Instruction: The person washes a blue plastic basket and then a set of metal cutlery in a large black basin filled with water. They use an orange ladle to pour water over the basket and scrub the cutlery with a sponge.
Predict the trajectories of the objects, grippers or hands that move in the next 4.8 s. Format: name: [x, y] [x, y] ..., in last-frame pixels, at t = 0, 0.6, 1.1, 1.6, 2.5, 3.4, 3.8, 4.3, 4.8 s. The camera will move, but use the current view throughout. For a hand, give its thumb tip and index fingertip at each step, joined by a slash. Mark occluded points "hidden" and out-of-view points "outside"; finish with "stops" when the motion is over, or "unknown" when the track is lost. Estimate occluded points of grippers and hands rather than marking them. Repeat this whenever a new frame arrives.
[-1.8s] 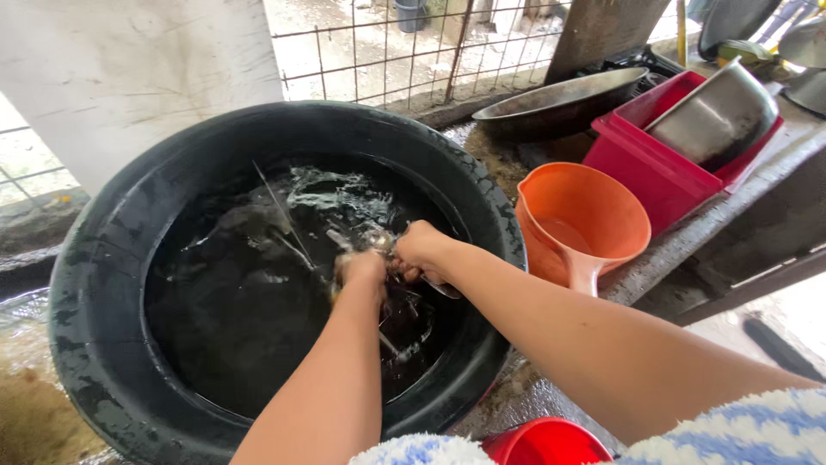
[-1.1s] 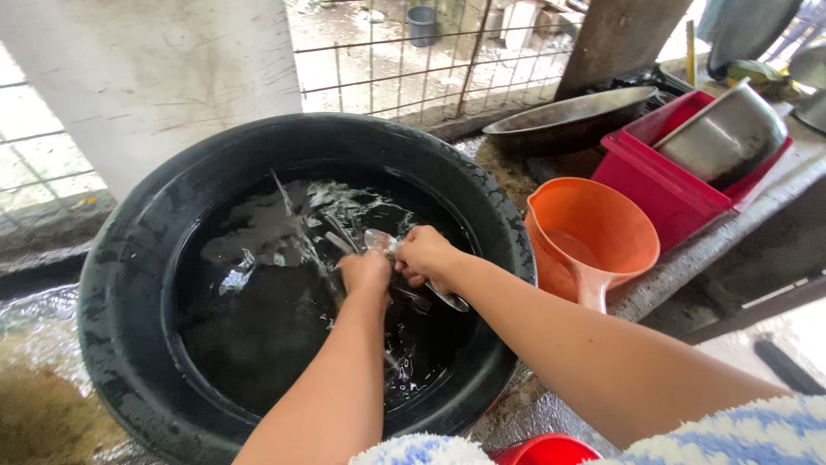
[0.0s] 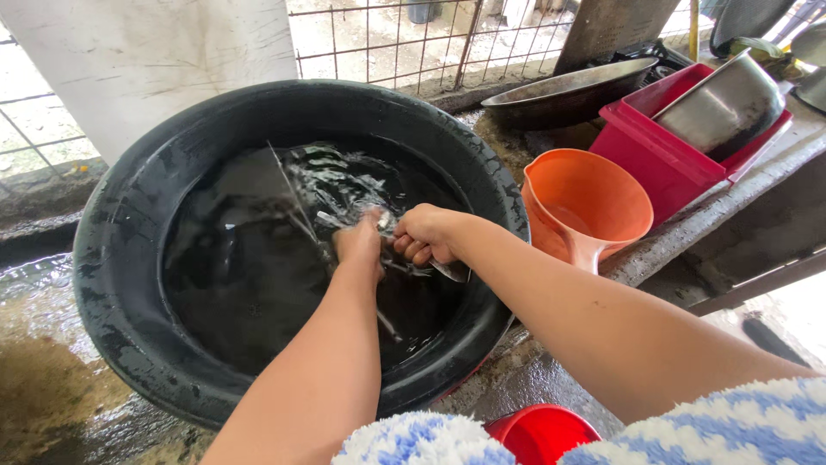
bunch of metal cutlery: [361, 243] [348, 228] [360, 226] [379, 237] [357, 253] [347, 249] [338, 254] [335, 252] [327, 256]
large metal spoon: [418, 248] [409, 253] [412, 235] [414, 224] [378, 220] [371, 218] [367, 228] [361, 233] [355, 230]
left hand: [376, 213]/[374, 225] [362, 205]/[375, 224] [391, 212]/[390, 222] [407, 214]/[409, 224] [381, 238]/[385, 239] [362, 231]/[369, 252] [354, 238]/[363, 258] [347, 239]/[345, 256] [339, 241]/[345, 260]
right hand: [395, 231]/[398, 239] [392, 235]/[387, 248] [399, 229]/[398, 234] [419, 220]/[415, 227] [378, 214]/[375, 224] [372, 187]/[368, 196] [378, 184]/[372, 194] [376, 192]/[362, 199] [369, 205]/[371, 216]

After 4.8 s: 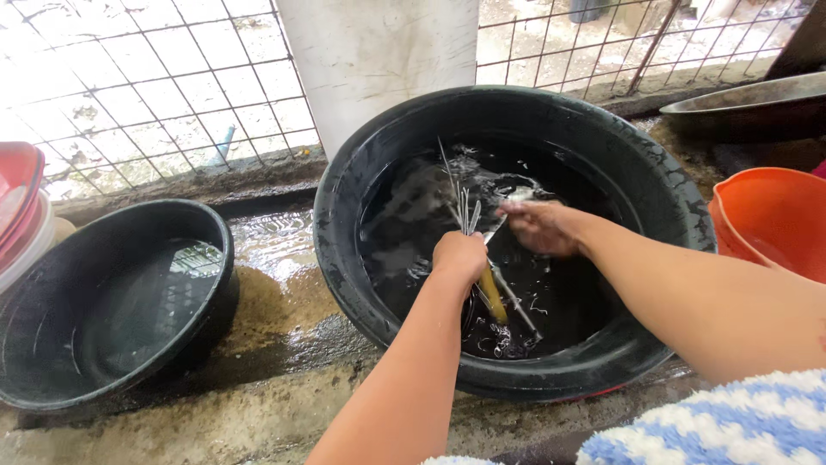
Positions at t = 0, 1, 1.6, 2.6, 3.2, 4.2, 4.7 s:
large metal spoon: [496, 226] [511, 221] [511, 219] [502, 228] [499, 225] [505, 219] [506, 224]
right hand: [511, 204]/[512, 216] [532, 185]/[535, 199] [527, 187]/[529, 199] [521, 199]/[529, 208] [510, 203]/[515, 210] [506, 202]/[511, 214] [513, 210]/[526, 227]

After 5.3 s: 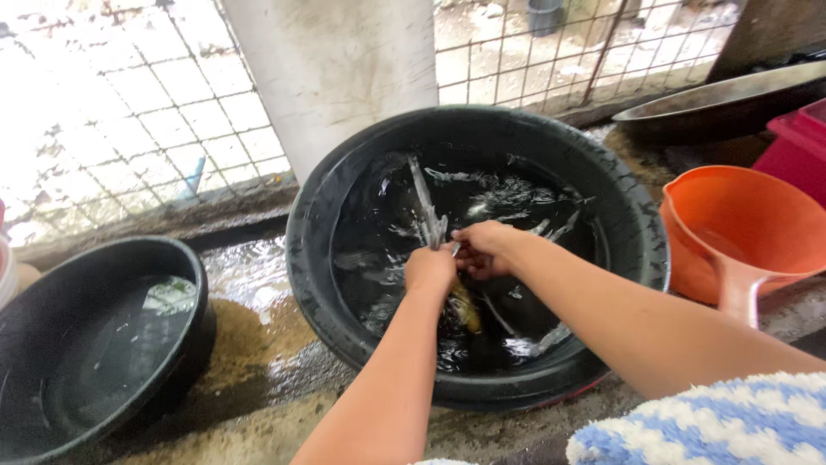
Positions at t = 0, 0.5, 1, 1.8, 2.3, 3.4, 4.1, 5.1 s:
bunch of metal cutlery: [435, 253] [436, 229] [408, 215] [713, 186] outside outside outside [501, 214]
large metal spoon: [454, 247] [466, 183] [452, 207] outside outside outside hidden hidden
left hand: [449, 243]/[442, 258] [461, 191]/[454, 209] [452, 174]/[447, 189] outside/[819, 147] outside outside outside [452, 257]/[445, 178]
right hand: [453, 233]/[454, 246] [476, 188]/[482, 223] [467, 229]/[457, 269] outside/[787, 309] outside outside outside [536, 168]/[527, 173]

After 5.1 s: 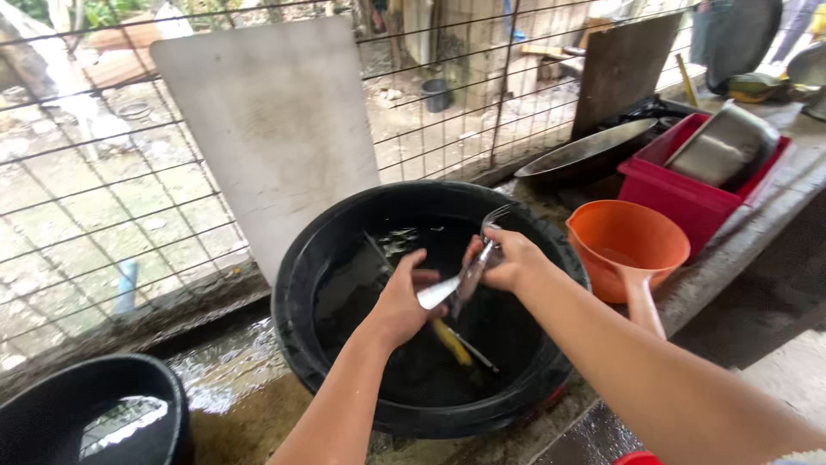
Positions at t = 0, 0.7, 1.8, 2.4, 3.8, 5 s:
bunch of metal cutlery: [470, 271] [468, 300] [508, 302] [492, 290] [470, 311] [477, 314]
left hand: [445, 313]/[425, 252] [457, 268]/[444, 272] [451, 280]/[455, 282] [462, 279]/[462, 276] [449, 268]/[455, 266] [462, 269]/[462, 270]
right hand: [486, 230]/[480, 235] [469, 295]/[451, 278] [481, 273]/[490, 288] [489, 254]/[483, 260] [468, 287]/[461, 292] [469, 287]/[460, 295]

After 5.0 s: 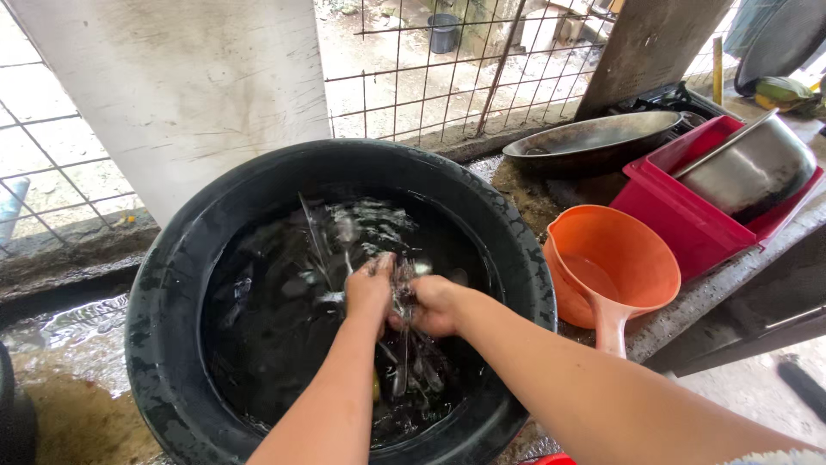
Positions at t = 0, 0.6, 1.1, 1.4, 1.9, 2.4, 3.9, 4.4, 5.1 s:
bunch of metal cutlery: [404, 316] [381, 297] [376, 298] [369, 298] [380, 297] [393, 307] [409, 320] [387, 297] [403, 320]
left hand: [395, 261]/[397, 260] [367, 255]/[385, 268] [384, 261]/[384, 276] [393, 267]/[389, 271] [399, 286]/[397, 292] [410, 284]/[410, 300] [431, 293]/[430, 311] [410, 288]/[396, 297] [418, 289]/[418, 303]
right hand: [402, 282]/[388, 290] [419, 277]/[407, 287] [414, 303]/[414, 302] [401, 287]/[391, 291] [409, 327]/[402, 338] [425, 328]/[421, 309] [429, 317]/[442, 307] [423, 315]/[428, 310] [424, 313]/[439, 306]

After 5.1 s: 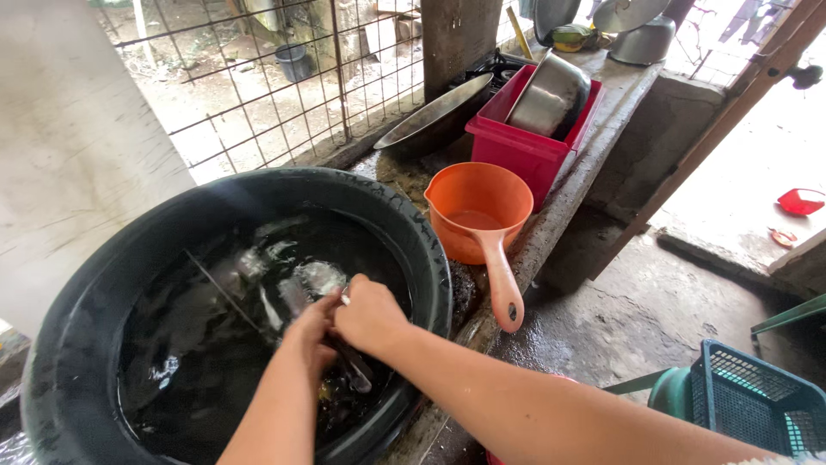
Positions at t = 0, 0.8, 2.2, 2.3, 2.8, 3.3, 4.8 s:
bunch of metal cutlery: [330, 323] [324, 315] [313, 299] [316, 311] [294, 316] [293, 308] [333, 312]
left hand: [336, 291]/[341, 304] [323, 293]/[331, 305] [326, 282]/[338, 288] [315, 281]/[330, 287] [279, 298]/[297, 283] [273, 290]/[295, 280] [329, 284]/[337, 289]
right hand: [342, 307]/[355, 295] [333, 329]/[326, 325] [336, 318]/[337, 313] [331, 313]/[328, 315] [338, 314]/[340, 313] [330, 294]/[345, 312] [341, 301]/[328, 312]

